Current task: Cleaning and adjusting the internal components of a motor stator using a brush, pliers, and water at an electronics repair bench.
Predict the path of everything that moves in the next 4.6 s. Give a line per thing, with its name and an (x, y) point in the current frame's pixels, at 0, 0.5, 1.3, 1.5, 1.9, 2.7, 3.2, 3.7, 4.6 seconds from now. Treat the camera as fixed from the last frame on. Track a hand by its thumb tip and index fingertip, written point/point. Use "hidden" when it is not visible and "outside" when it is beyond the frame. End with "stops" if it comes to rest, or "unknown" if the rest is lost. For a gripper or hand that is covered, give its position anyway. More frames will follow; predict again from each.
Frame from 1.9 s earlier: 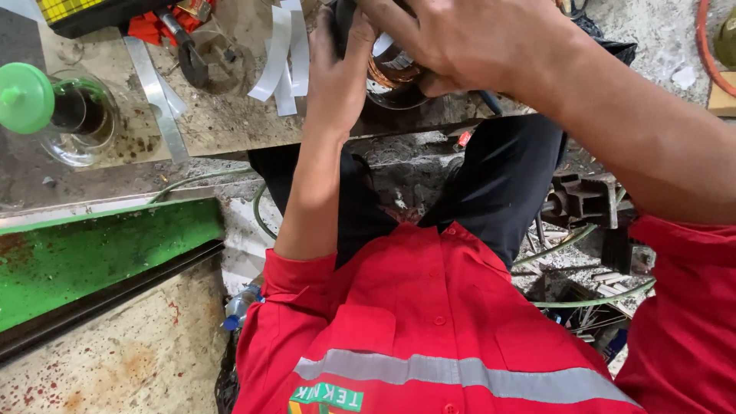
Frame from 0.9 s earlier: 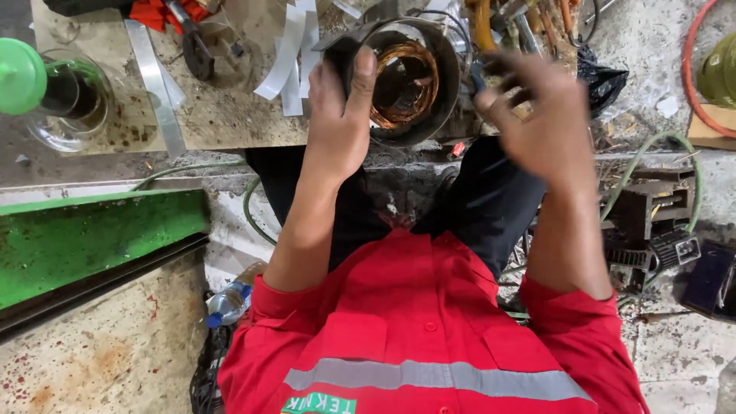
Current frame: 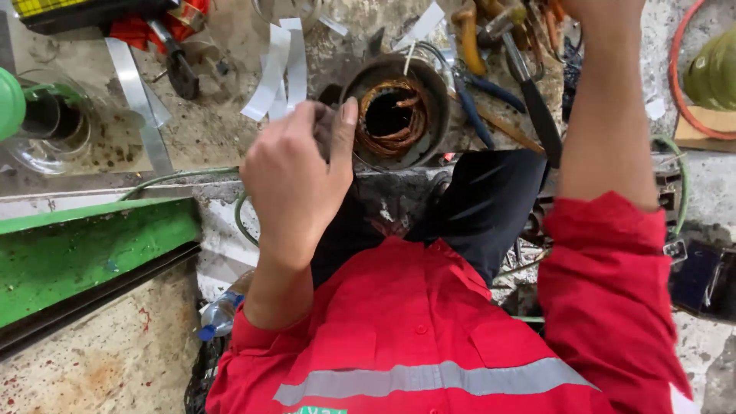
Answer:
motor stator with copper windings: (393, 113) (396, 112) (401, 119) (403, 119) (402, 119) (404, 112) (414, 105) (398, 103) (395, 107)
paintbrush with orange handle: hidden hidden (507, 148) (496, 157) (504, 159) (504, 180) (505, 181) (550, 60) (441, 43)
left hand: (356, 110)/(333, 130) (409, 147)/(394, 35) (408, 190)/(433, 60) (406, 187)/(434, 60) (409, 180)/(435, 60) (415, 172)/(437, 58) (415, 172)/(437, 55) (405, 158)/(403, 9) (409, 124)/(380, 14)

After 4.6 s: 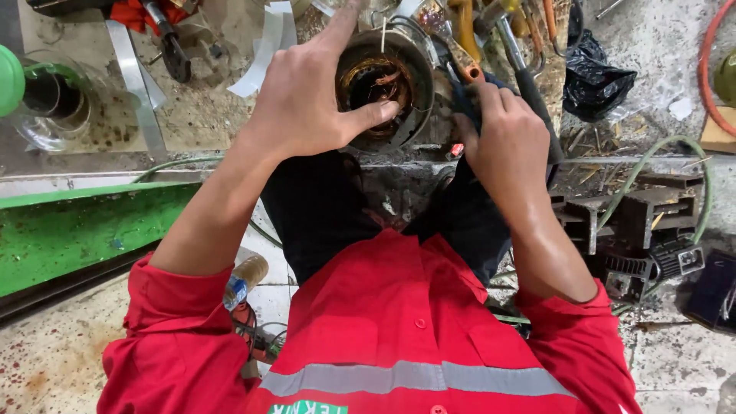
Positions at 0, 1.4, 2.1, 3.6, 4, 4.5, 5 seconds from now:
blue-handled cutting pliers: (466, 90) (439, 63) (526, 73) (459, 70) (472, 71) (470, 77) (411, 54)
left hand: (394, 107)/outside (375, 101)/(377, 99) (368, 110)/(360, 102) (380, 140)/(361, 111) (338, 90)/(338, 63) (339, 101)/(343, 66) (365, 96)/(362, 97)
right hand: (457, 119)/(477, 89) (515, 35)/outside (636, 37)/outside (545, 61)/outside (560, 56)/outside (551, 63)/(525, 2) (464, 27)/outside

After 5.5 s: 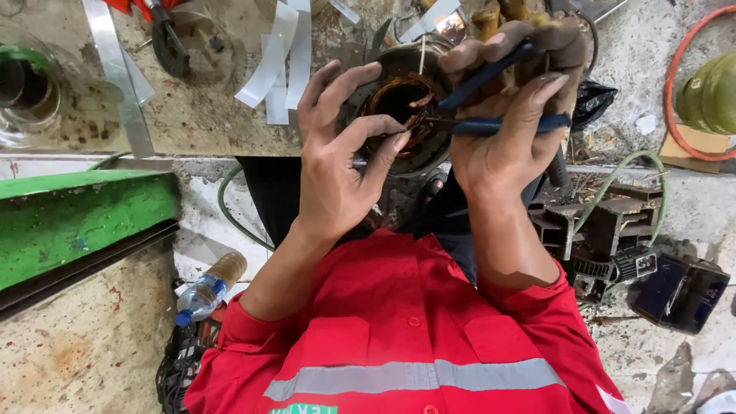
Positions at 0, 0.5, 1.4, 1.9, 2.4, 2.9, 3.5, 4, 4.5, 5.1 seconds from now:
blue-handled cutting pliers: (489, 106) (494, 116) (529, 114) (531, 112) (464, 108) (458, 98) (450, 100) (468, 93) (518, 111) (487, 113)
left hand: (407, 133)/(399, 130) (411, 135)/(400, 128) (412, 126)/(396, 110) (414, 122)/(406, 106) (415, 136)/(402, 116) (417, 134)/(403, 122) (406, 116)/(400, 105) (403, 131)/(391, 120) (416, 116)/(402, 110) (404, 114)/(401, 113)
right hand: (564, 85)/(557, 40) (578, 99)/(523, 77) (663, 111)/(603, 43) (562, 77)/(552, 47) (420, 125)/(410, 104) (423, 107)/(415, 80) (417, 93)/(429, 83) (422, 97)/(427, 71) (621, 113)/(552, 45) (517, 99)/(515, 76)

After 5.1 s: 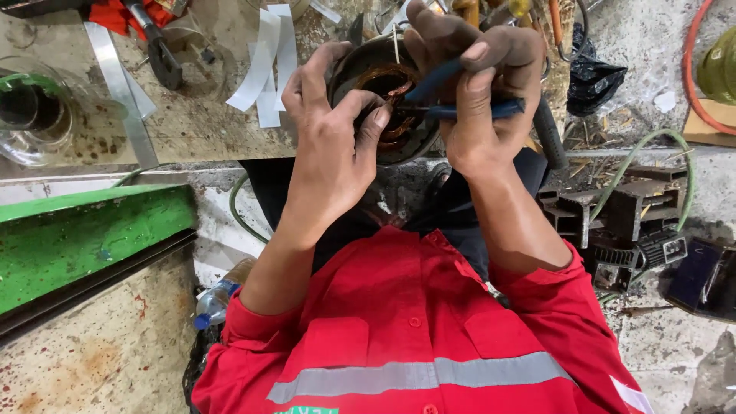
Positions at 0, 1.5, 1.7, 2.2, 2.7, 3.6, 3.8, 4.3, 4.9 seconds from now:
blue-handled cutting pliers: (451, 97) (444, 99) (428, 99) (423, 74) (594, 103) (565, 88) (561, 90) (479, 97) (434, 98)
left hand: (382, 108)/(382, 107) (387, 108)/(377, 110) (386, 109)/(377, 110) (384, 107)/(380, 100) (386, 110)/(377, 102) (413, 120)/(342, 19) (420, 122)/(335, 11) (417, 140)/(340, 10) (429, 159)/(349, 34)
right hand: (478, 79)/(474, 57) (501, 58)/(458, 27) (473, 66)/(427, 35) (428, 26)/(401, 48) outside/(676, 95) (689, 71)/(670, 3) (648, 60)/(605, 21) (563, 64)/(501, 21) (488, 74)/(433, 26)

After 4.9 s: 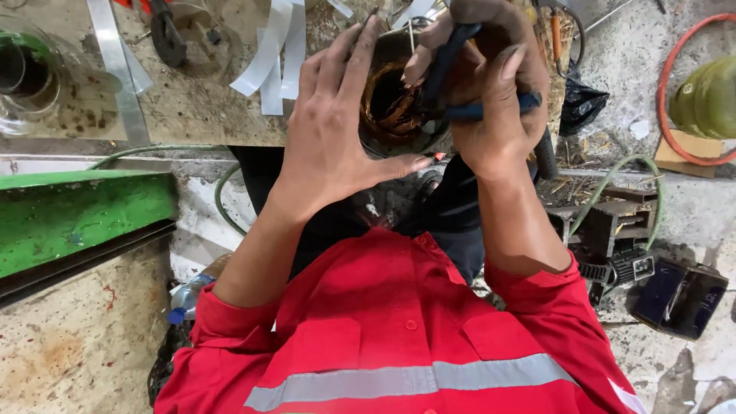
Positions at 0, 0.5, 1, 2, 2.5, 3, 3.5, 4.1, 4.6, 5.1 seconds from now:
motor stator with copper windings: (397, 94) (397, 94) (393, 94) (390, 95) (390, 101) (402, 100) (412, 72) (409, 91) (409, 94) (406, 101)
blue-handled cutting pliers: (458, 90) (441, 83) (445, 76) (442, 73) (389, 41) (482, 143) (364, 135) (539, 108) (538, 96) (450, 90)
left hand: (435, 157)/(370, 25) (434, 153)/(368, 27) (433, 155)/(363, 25) (427, 165)/(353, 30) (427, 159)/(357, 36) (430, 165)/(358, 29) (394, 123)/(365, 43) (421, 128)/(413, 109) (400, 124)/(394, 101) (449, 155)/(380, 37)
right hand: (514, 69)/(464, 19) (531, 37)/(443, 16) (547, 23)/(432, 72) (545, 54)/(431, 75) outside/(389, 26) (595, 175)/(496, 163) (338, 153)/(343, 138) (654, 78)/(613, 44) (478, 109)/(484, 89) (447, 114)/(418, 101)

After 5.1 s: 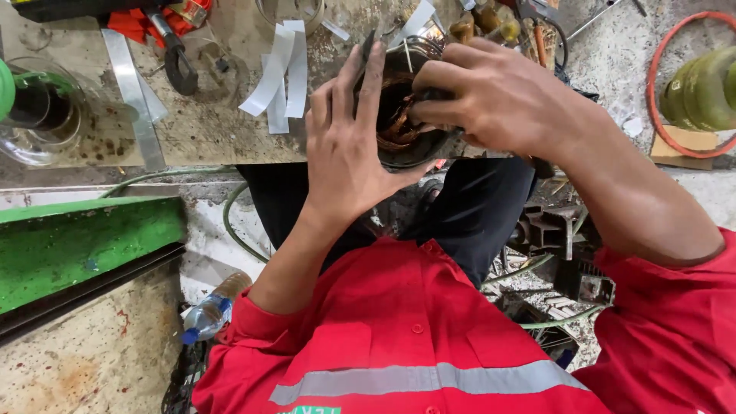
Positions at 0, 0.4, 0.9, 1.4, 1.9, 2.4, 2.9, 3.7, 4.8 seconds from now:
blue-handled cutting pliers: (443, 98) (448, 98) (458, 97) (454, 97) (442, 110) (427, 114) (426, 118) (570, 109) (466, 37)
left hand: (447, 158)/(375, 53) (443, 160)/(375, 55) (447, 152)/(381, 55) (448, 150)/(383, 56) (446, 153)/(384, 58) (437, 154)/(381, 60) (436, 149)/(370, 55) (443, 156)/(384, 62) (412, 119)/(399, 99)
right hand: (442, 120)/(414, 110) (481, 97)/(437, 65) (513, 69)/(451, 48) (512, 65)/(451, 44) (477, 95)/(419, 47) (452, 87)/(387, 105) (468, 93)/(391, 116) (715, 91)/(650, 103) (434, 120)/(415, 108)

